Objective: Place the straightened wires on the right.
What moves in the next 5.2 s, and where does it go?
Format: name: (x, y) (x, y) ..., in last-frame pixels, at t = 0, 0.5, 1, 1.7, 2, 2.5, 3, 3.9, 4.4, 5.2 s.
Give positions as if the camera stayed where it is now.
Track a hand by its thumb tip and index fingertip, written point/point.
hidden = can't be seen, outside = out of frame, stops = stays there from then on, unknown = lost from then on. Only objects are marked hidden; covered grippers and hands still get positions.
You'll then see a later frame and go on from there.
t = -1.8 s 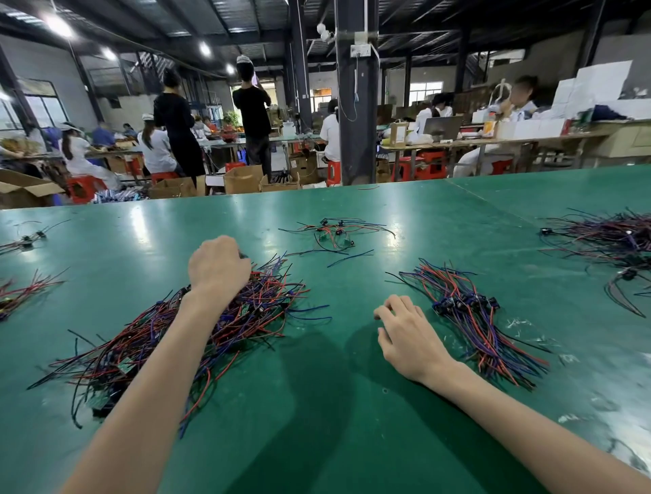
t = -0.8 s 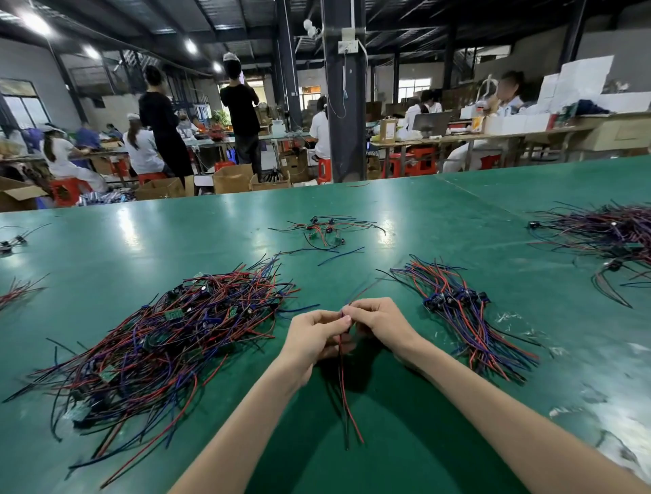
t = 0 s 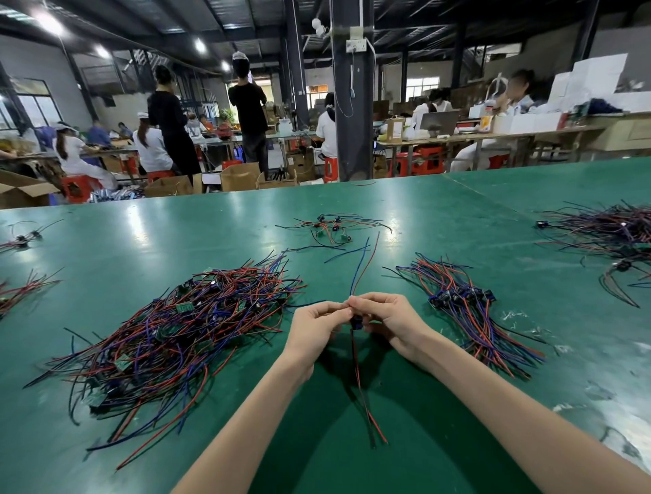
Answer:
small circuit module with red, blue and black wires: (356, 322) (351, 326) (352, 327) (354, 330) (354, 333) (350, 337) (345, 343) (349, 338) (347, 337) (351, 347)
left hand: (352, 311)/(355, 309) (345, 305)/(345, 303) (346, 303)/(345, 300) (347, 306)/(341, 307) (340, 301)/(335, 303) (324, 293)/(320, 296) (310, 288)/(305, 294) (287, 274)/(285, 284) (282, 277)/(281, 283) (284, 280)/(280, 288)
right hand: (348, 304)/(348, 307) (340, 315)/(344, 319) (343, 316)/(344, 319) (342, 314)/(353, 324) (342, 323)/(355, 330) (338, 328)/(351, 338) (336, 335)/(350, 342) (340, 332)/(354, 341) (340, 332)/(352, 342) (339, 339)/(347, 350)

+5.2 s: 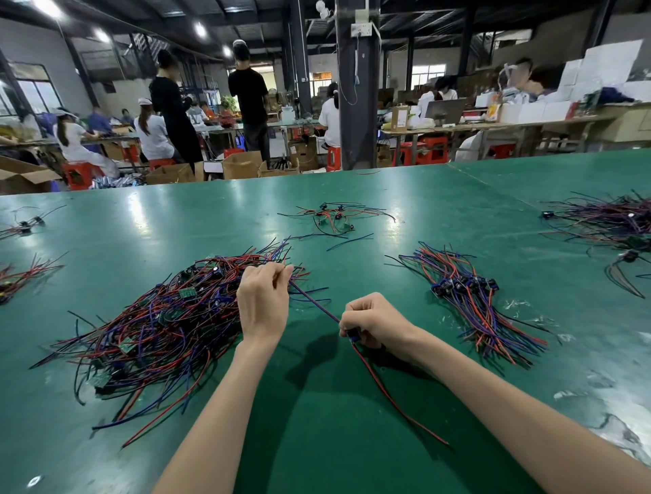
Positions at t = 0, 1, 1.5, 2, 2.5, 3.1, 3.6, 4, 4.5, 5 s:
small circuit module with red, blue and black wires: (353, 333) (347, 312) (340, 295) (329, 284) (332, 284) (329, 279) (306, 267) (301, 266) (278, 259) (282, 261)
left hand: (286, 266)/(282, 274) (342, 289)/(345, 295) (339, 278)/(343, 280) (342, 284)/(339, 288) (340, 296)/(341, 280) (338, 292)/(339, 274) (313, 277)/(308, 260) (309, 274)/(304, 260) (287, 266)/(282, 257) (292, 268)/(288, 261)
right hand: (341, 325)/(349, 335) (340, 294)/(342, 308) (336, 310)/(337, 310) (334, 315)/(341, 317) (336, 311)/(336, 313) (334, 310)/(337, 316) (323, 314)/(327, 318) (321, 313)/(322, 319) (322, 324)/(320, 327) (330, 309)/(321, 312)

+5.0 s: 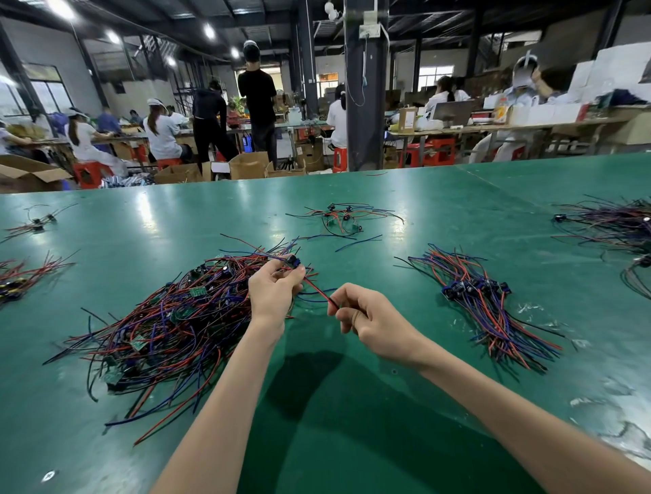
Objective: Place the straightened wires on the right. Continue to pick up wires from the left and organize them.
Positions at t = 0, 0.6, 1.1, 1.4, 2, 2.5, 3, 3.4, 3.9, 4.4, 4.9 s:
small circuit module with red, blue and black wires: (293, 262) (291, 258) (325, 277) (351, 289) (478, 292) hidden hidden hidden hidden hidden hidden
small circuit module with red and blue wires: hidden hidden hidden hidden hidden hidden hidden (261, 278) (329, 275) (358, 292) (375, 289)
left hand: (302, 268)/(299, 261) (304, 265)/(298, 266) (335, 290)/(330, 289) (358, 299)/(361, 296) (358, 287)/(363, 291) (353, 309)/(351, 295) (269, 300)/(255, 288) (271, 279)/(265, 284) (316, 276)/(326, 280) (358, 306)/(364, 310) (356, 311)/(361, 314)
right hand: (341, 310)/(332, 314) (346, 325)/(343, 333) (345, 335)/(340, 341) (347, 310)/(351, 323) (475, 286)/(479, 295) (412, 290)/(408, 277) (392, 320)/(375, 315) (391, 319)/(376, 314) (357, 307)/(353, 311) (365, 288)/(364, 294) (380, 286)/(382, 290)

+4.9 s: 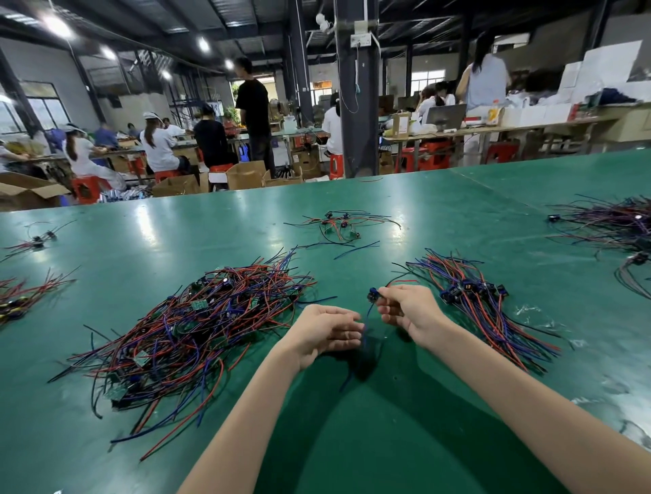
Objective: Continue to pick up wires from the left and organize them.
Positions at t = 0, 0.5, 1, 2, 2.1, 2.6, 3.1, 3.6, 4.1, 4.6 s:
small black module with red and black wires: hidden hidden (294, 293) (377, 261) (362, 227) hidden hidden hidden hidden hidden
small circuit module with curved red and blue wires: hidden hidden hidden hidden hidden (299, 285) (310, 276) (378, 224) (356, 298) (363, 305)
left hand: (356, 318)/(361, 321) (338, 308)/(349, 309) (332, 312)/(344, 316) (326, 315)/(341, 311) (326, 316)/(340, 312) (329, 317)/(343, 314) (330, 316)/(344, 312) (327, 311)/(343, 308) (354, 310)/(359, 302) (351, 298)/(353, 299)
right hand: (379, 293)/(380, 296) (343, 234)/(348, 241) (293, 297)/(289, 287) (372, 256)/(374, 259) (371, 217)/(366, 228) (308, 276)/(291, 278) (306, 268)/(309, 269) (377, 216)/(375, 223) (359, 294)/(361, 295) (366, 326)/(358, 301)

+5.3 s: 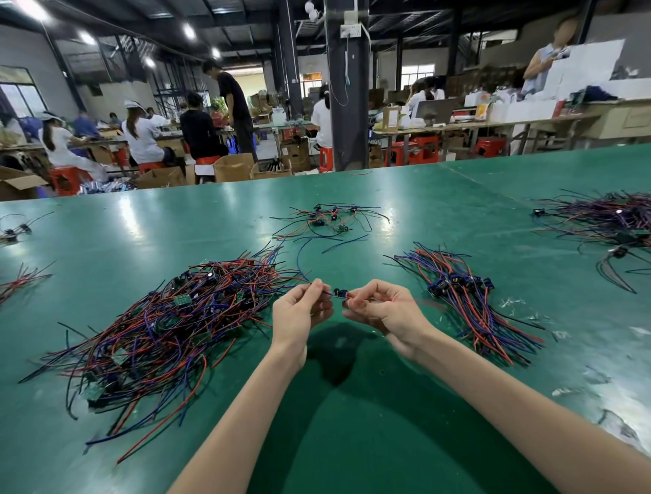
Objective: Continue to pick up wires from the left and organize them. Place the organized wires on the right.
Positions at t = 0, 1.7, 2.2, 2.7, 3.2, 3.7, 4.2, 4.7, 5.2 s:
small circuit module with curved red and blue wires: (341, 293) (328, 240) stops
small circuit module with bent red, black and blue wires: hidden hidden hidden hidden hidden (245, 302) (263, 266) (318, 288) (337, 310)
left hand: (321, 284)/(329, 290) (312, 314)/(324, 304) unknown
right hand: (348, 308)/(356, 305) (317, 267)/(301, 268) (249, 330)/(239, 320) (285, 273)/(283, 275) (347, 294)/(346, 298) (347, 295)/(347, 300) (347, 297)/(347, 301) (337, 303)/(329, 300) (355, 293)/(341, 288)

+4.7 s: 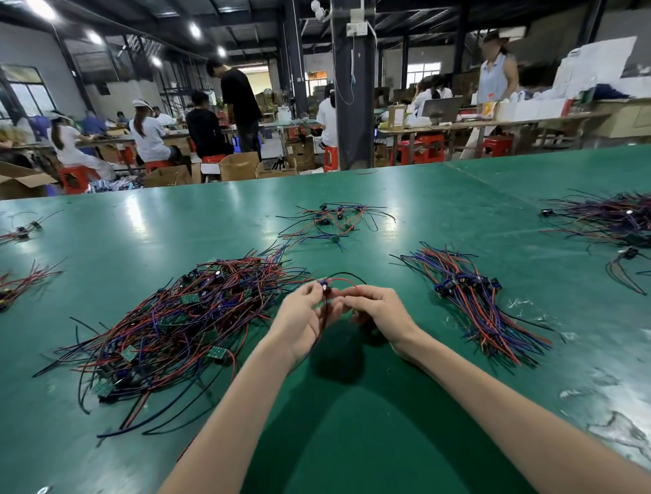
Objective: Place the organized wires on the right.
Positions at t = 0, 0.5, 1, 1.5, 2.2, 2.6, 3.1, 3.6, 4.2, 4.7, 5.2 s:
small circuit module with bent red, black and blue wires: (324, 287) (344, 309) (344, 315) (354, 316) (344, 309) (341, 307) (348, 306) (354, 308) (354, 314) (354, 319) (353, 324)
left hand: (321, 285)/(331, 283) (345, 305)/(358, 307) (352, 298)/(357, 308) (356, 305)/(360, 305) (347, 289)/(346, 293) (333, 285)/(327, 288) (338, 287)/(328, 291) (345, 289)/(341, 287) (347, 291)/(343, 289) (335, 285)/(333, 286) (330, 278)/(324, 290)
right hand: (343, 302)/(335, 299) (362, 292)/(347, 287) (371, 285)/(356, 279) (358, 299)/(354, 288) (342, 306)/(339, 304) (344, 313)/(339, 307) (342, 298)/(330, 305) (342, 297)/(329, 302) (342, 301)/(342, 308) (341, 308)/(349, 316) (338, 312)/(347, 320)

